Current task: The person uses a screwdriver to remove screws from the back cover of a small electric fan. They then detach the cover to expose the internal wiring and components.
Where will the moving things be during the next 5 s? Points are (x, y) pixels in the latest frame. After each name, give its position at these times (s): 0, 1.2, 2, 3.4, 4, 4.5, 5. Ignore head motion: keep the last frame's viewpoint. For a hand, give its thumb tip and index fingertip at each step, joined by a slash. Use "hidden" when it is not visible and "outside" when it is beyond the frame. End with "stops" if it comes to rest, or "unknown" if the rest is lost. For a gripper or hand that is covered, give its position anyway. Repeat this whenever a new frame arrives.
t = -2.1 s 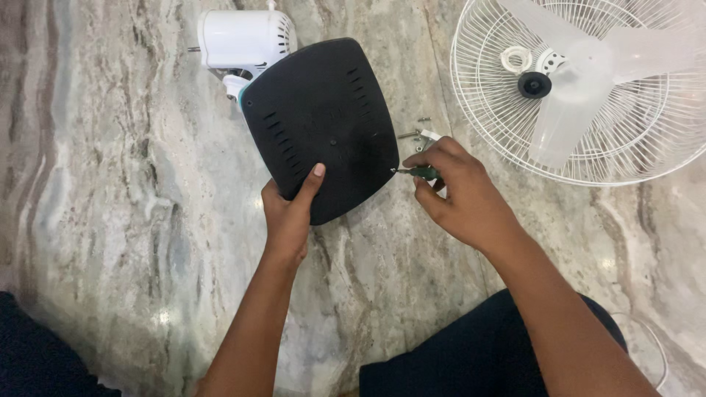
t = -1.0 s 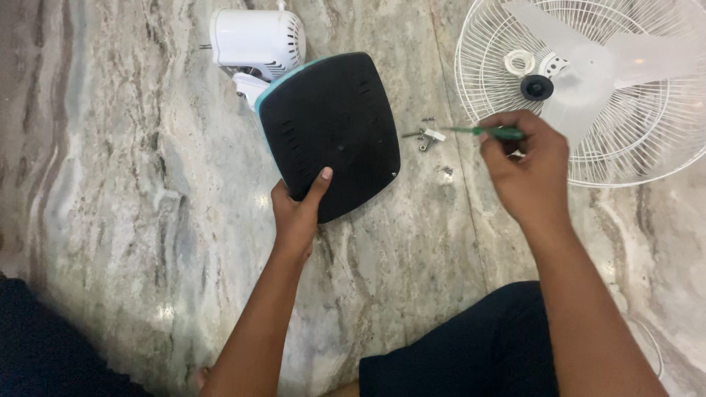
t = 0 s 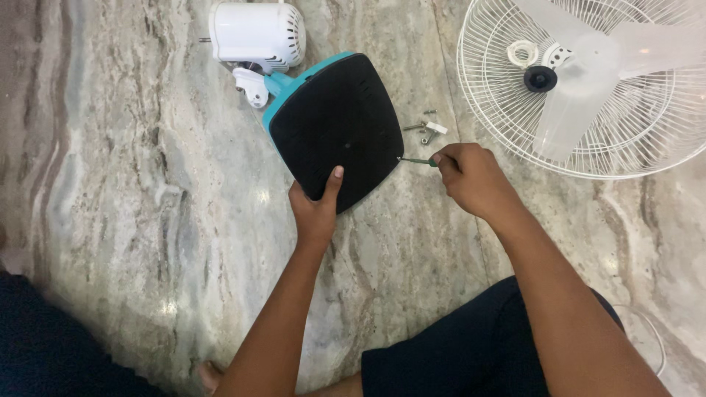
green-handled screwdriver: (429, 162) (433, 159) (436, 157) (430, 148) (407, 151) (428, 141) (451, 141)
right hand: (440, 163)/(436, 164) (428, 166)/(428, 155) (430, 159)/(427, 157) (433, 163)/(428, 153) (396, 161)/(407, 166) (424, 161)/(425, 153) (458, 162)/(457, 156)

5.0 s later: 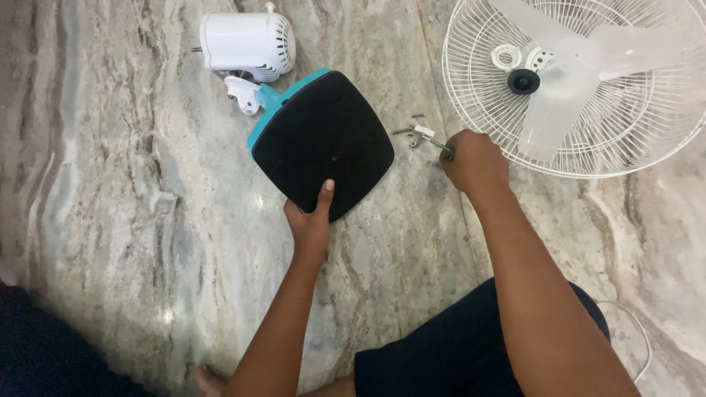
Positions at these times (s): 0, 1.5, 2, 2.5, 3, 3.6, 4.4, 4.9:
green-handled screwdriver: (439, 146) (417, 151) (433, 55) (318, 58) (322, 65) (324, 53) (361, 43) (339, 47)
black base cover: (323, 146) (356, 151) (346, 161) (335, 160) (341, 160) (343, 166) (353, 165) (354, 167)
teal fan base with white motor: (272, 106) (319, 93) (302, 102) (290, 105) (294, 98) (301, 94) (322, 94) (319, 93)
left hand: (331, 181)/(324, 179) (333, 160)/(309, 92) (335, 163)/(305, 106) (325, 162)/(292, 106) (331, 151)/(296, 103) (330, 153)/(298, 103) (344, 154)/(321, 100) (347, 157)/(324, 96)
right hand: (446, 166)/(445, 160) (394, 174)/(411, 155) (445, 67)/(443, 47) (311, 62)/(306, 50) (315, 64)/(312, 64) (317, 47)/(312, 42) (356, 36)/outside (335, 45)/outside

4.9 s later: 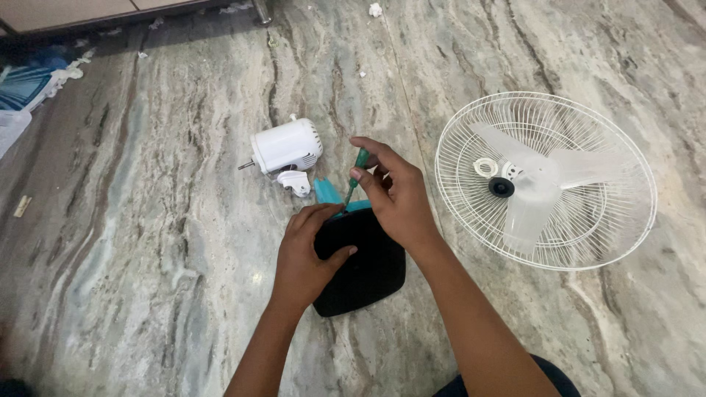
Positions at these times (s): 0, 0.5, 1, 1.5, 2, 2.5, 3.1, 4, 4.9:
green-handled screwdriver: (355, 175) (346, 186) (351, 207) (355, 204) (359, 202) (381, 172) (392, 235) (438, 238) (412, 236)
black base cover: (360, 261) (359, 263) (357, 263) (361, 274) (352, 338) (188, 279) (227, 282) stops
teal fan base with white motor: (335, 203) (332, 199) (331, 202) (338, 226) (342, 254) (342, 254) (338, 244) (323, 197) (333, 204)
left hand: (354, 253)/(340, 206) (352, 245)/(342, 206) (349, 257)/(339, 205) (361, 270)/(333, 197) (325, 366)/(315, 359) (197, 319)/(209, 290) (313, 280)/(309, 258) (323, 236)/(322, 223) (344, 252)/(332, 237)
right hand: (353, 174)/(352, 142) (341, 196)/(336, 170) (344, 224)/(345, 212) (345, 217)/(351, 208) (351, 207)/(358, 199) (374, 178)/(375, 181) (379, 240)/(392, 237) (454, 227)/(438, 232) (406, 240)/(405, 231)

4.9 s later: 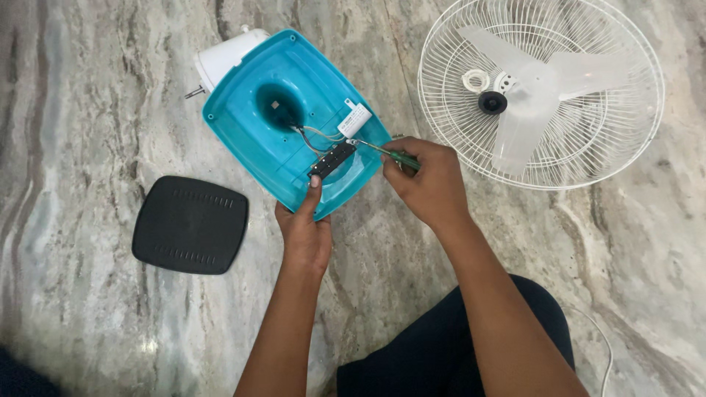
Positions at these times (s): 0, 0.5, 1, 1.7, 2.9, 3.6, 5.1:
green-handled screwdriver: (394, 156) (390, 160) (390, 160) (390, 159) (371, 173) stops
teal fan base with white motor: (296, 124) (295, 125) (295, 129) (293, 131) (275, 143) (293, 157) (294, 153)
left hand: (316, 181)/(303, 166) (313, 182)/(301, 169) (312, 184)/(299, 171) (312, 184)/(299, 171) (291, 188)/(274, 176) (309, 200)/(299, 193) (308, 197)/(297, 190)
right hand: (387, 162)/(385, 150) (380, 166)/(384, 157) (382, 164)/(383, 158) (380, 162)/(381, 154) (369, 180)/(369, 172) (363, 183)/(361, 175) (361, 179)/(362, 176)

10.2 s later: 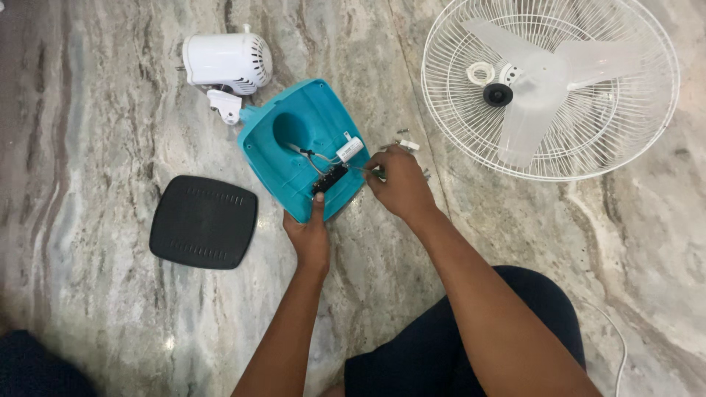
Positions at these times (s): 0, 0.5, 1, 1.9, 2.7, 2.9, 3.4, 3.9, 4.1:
right hand: (366, 175)/(367, 169) (369, 178)/(366, 173) (368, 178)/(367, 177) (370, 180)/(365, 170) (367, 178)/(376, 186) (368, 176)/(369, 177) (366, 175)/(374, 180) (369, 172)/(372, 171) (368, 172)/(372, 169)

